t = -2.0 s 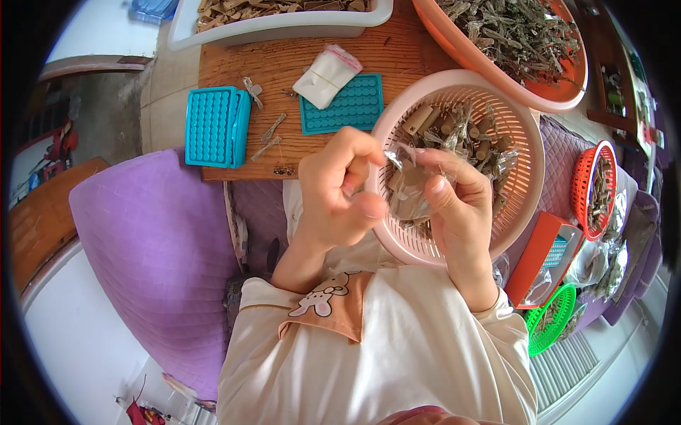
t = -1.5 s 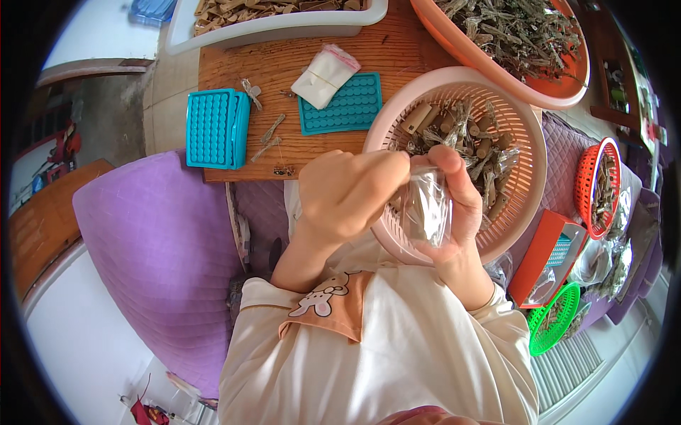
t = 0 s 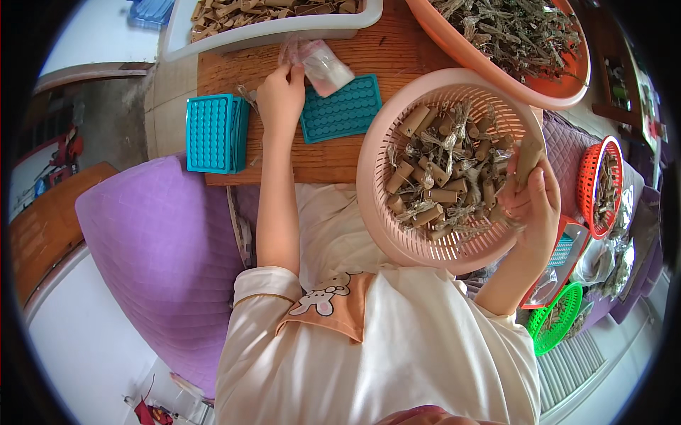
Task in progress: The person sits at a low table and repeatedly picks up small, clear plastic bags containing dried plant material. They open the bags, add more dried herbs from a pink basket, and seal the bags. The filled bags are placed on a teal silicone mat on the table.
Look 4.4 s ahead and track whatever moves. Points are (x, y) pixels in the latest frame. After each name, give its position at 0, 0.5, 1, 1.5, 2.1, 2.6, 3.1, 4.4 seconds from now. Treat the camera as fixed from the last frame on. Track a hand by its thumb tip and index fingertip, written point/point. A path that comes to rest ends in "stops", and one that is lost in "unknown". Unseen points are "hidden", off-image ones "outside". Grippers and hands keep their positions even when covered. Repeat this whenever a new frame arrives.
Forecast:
brown cylindrical tube: (528, 159) (493, 183) (492, 390) (496, 388) (466, 147) (457, 143) (403, 165) (466, 161)
small clear plastic bag: (296, 53) (287, 54) (279, 64) (284, 120) (438, 210) (411, 188) (405, 190) (410, 159)
banded stack of plastic bags: (326, 69) (319, 78) (323, 86) stops
left hand: (300, 66)/(296, 73) (282, 59)/(284, 61) (265, 71)/(269, 71) (260, 129)/(262, 124) (408, 218)/(419, 176) (391, 185)/(391, 170) (376, 169)/(371, 161) (392, 178)/(379, 152)
right hand: (535, 165)/(514, 146) (510, 203)/(465, 182) (516, 389)/(456, 397) (488, 399)/(461, 394) (474, 160)/(463, 142) (462, 162)/(453, 138) (421, 180)/(405, 143) (475, 183)/(487, 153)

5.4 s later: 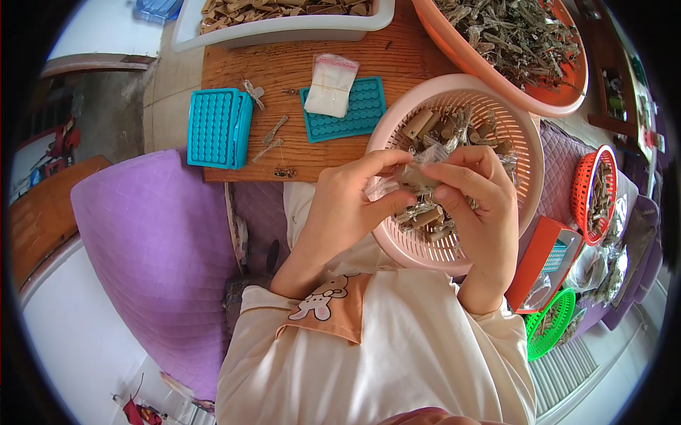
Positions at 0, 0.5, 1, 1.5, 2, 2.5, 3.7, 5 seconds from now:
brown cylindrical tube: (421, 176) (423, 190) (424, 192) hidden hidden hidden hidden (392, 209)
small clear plastic bag: (404, 178) (424, 182) (426, 174) (417, 169) (417, 180) (413, 181) (411, 174) (400, 190)
left hand: (412, 199)/(406, 159) (417, 196)/(413, 167) (420, 188)/(413, 156) (404, 185)/(427, 170) (404, 178)/(417, 164) (400, 180)/(409, 162) (410, 173)/(412, 154) (400, 166)/(391, 139)
right hand: (439, 189)/(435, 167) (410, 207)/(416, 177) (433, 168)/(417, 157) (425, 172)/(418, 162) (423, 173)/(419, 160) (424, 171)/(421, 161) (421, 169)/(410, 158) (405, 174)/(391, 154)

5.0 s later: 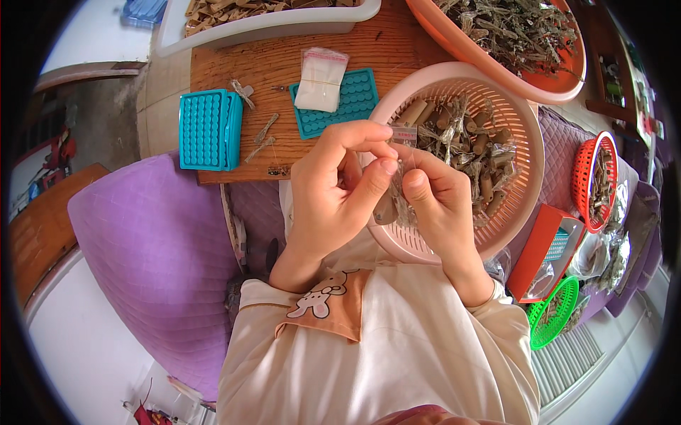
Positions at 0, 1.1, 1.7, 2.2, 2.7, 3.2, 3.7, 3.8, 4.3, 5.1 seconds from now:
brown cylindrical tube: (387, 206) (410, 216) (419, 215) (510, 190) (499, 163) (493, 167) hidden hidden hidden hidden
small clear plastic bag: (395, 186) (406, 206) (431, 213) (515, 192) (506, 163) (502, 169) stops
brown cylindrical tube: hidden hidden hidden hidden (435, 167) (434, 169) (475, 156) (480, 152) (477, 119) (409, 157)
small clear plastic bag: hidden hidden hidden hidden hidden (295, 48) (273, 62) (305, 93) (431, 185) (420, 197)
left hand: (393, 161)/(382, 133) (303, 134)/(306, 131) (411, 180)/(392, 176) (357, 169)/(345, 165) (314, 74)/(295, 72) (300, 60)/(296, 67) (289, 77)/(299, 72) (315, 113)/(329, 99) (420, 186)/(416, 166) (404, 185)/(395, 173)
right hand: (399, 170)/(384, 148) (419, 203)/(412, 187) (452, 182)/(423, 170) (527, 149)/(521, 178) (471, 159)/(474, 151) (428, 182)/(433, 165) (482, 172)/(489, 148) (490, 170)/(497, 146) (489, 148)/(482, 125) (424, 178)/(423, 143)

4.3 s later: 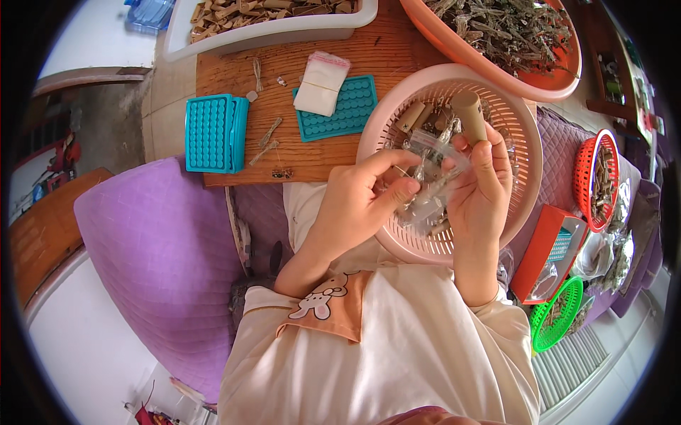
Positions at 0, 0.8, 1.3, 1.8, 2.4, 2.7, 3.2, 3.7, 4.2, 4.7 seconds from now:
brown cylindrical tube: (470, 118) (406, 156) (415, 144) (466, 166) (433, 164) (427, 179) (405, 172) (397, 196) (397, 188) (404, 170)
small clear plastic bag: (429, 183) (418, 195) (403, 173) (408, 150) (412, 164) (412, 179) (405, 180) (407, 172) stops
left hand: (418, 184)/(414, 166) (402, 184)/(393, 172) (375, 161)/(359, 153) (389, 176)/(364, 142) (399, 189)/(388, 152) (400, 187)/(386, 149) (404, 197)/(397, 169) (398, 165)/(401, 152) (399, 157)/(398, 143) (416, 181)/(395, 153)
right hand: (484, 146)/(476, 124) (422, 176)/(420, 142) (425, 164)/(425, 134) (471, 188)/(497, 171) (454, 172)/(450, 145) (452, 178)/(446, 151) (416, 181)/(412, 150) (404, 186)/(397, 153) (408, 174)/(416, 149) (427, 154)/(413, 138)

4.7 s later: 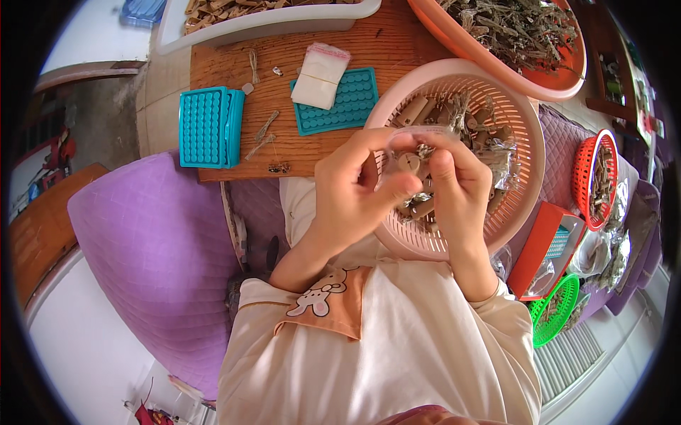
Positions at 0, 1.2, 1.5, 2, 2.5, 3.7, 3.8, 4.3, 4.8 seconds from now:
brown cylindrical tube: (408, 167) hidden hidden (408, 191) (423, 226) (479, 155) hidden hidden hidden
small clear plastic bag: (413, 168) (417, 170) (418, 186) (417, 196) (432, 225) (477, 153) stops
brown cylindrical tube: hidden hidden hidden hidden hidden (433, 173) (443, 180) (483, 189) (457, 182)
small clear plastic bag: hidden hidden hidden hidden hidden hidden (321, 60) (307, 51) (311, 63)
banded stack of plastic bags: (320, 75) (320, 75) (320, 75) (320, 75) (320, 75) (333, 80) (333, 82) (324, 79) (323, 79)
left hand: (423, 180)/(400, 149) (412, 192)/(403, 174) (399, 172)/(408, 159) (384, 176)/(381, 172) (400, 197)/(396, 197) (323, 68)/(313, 67) (318, 64)/(310, 70) (304, 60)/(291, 53) (309, 62)/(302, 57)
right hand: (433, 152)/(418, 134) (435, 165)/(423, 145) (418, 192)/(411, 173) (452, 182)/(425, 169) (460, 184)/(455, 194) (437, 183)/(443, 171) (449, 191)/(452, 173) (494, 205)/(484, 181) (469, 193)/(460, 170)

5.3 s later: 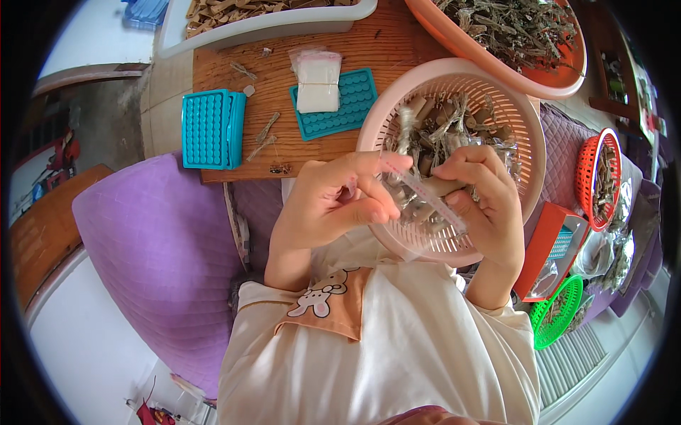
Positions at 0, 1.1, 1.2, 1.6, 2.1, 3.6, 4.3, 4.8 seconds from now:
brown cylindrical tube: (443, 185) (477, 171) (472, 161) (423, 162) (403, 159) hidden hidden (410, 193)
small clear plastic bag: (417, 207) (407, 157) (403, 162) (401, 166) (397, 162) (435, 160) (418, 180) (409, 190)
left hand: (390, 212)/(396, 169) (383, 187)/(377, 146) (385, 193)/(378, 147) (391, 192)/(386, 151) (395, 185)/(385, 152) (411, 169)/(419, 152) (403, 162)/(412, 147) (351, 122)/(354, 116)
right hand: (449, 198)/(442, 172) (465, 197)/(504, 151) (467, 189)/(501, 149) (436, 180)/(443, 145) (426, 168)/(430, 134) (429, 170)/(432, 150) (430, 188)/(420, 167) (429, 189)/(414, 169)

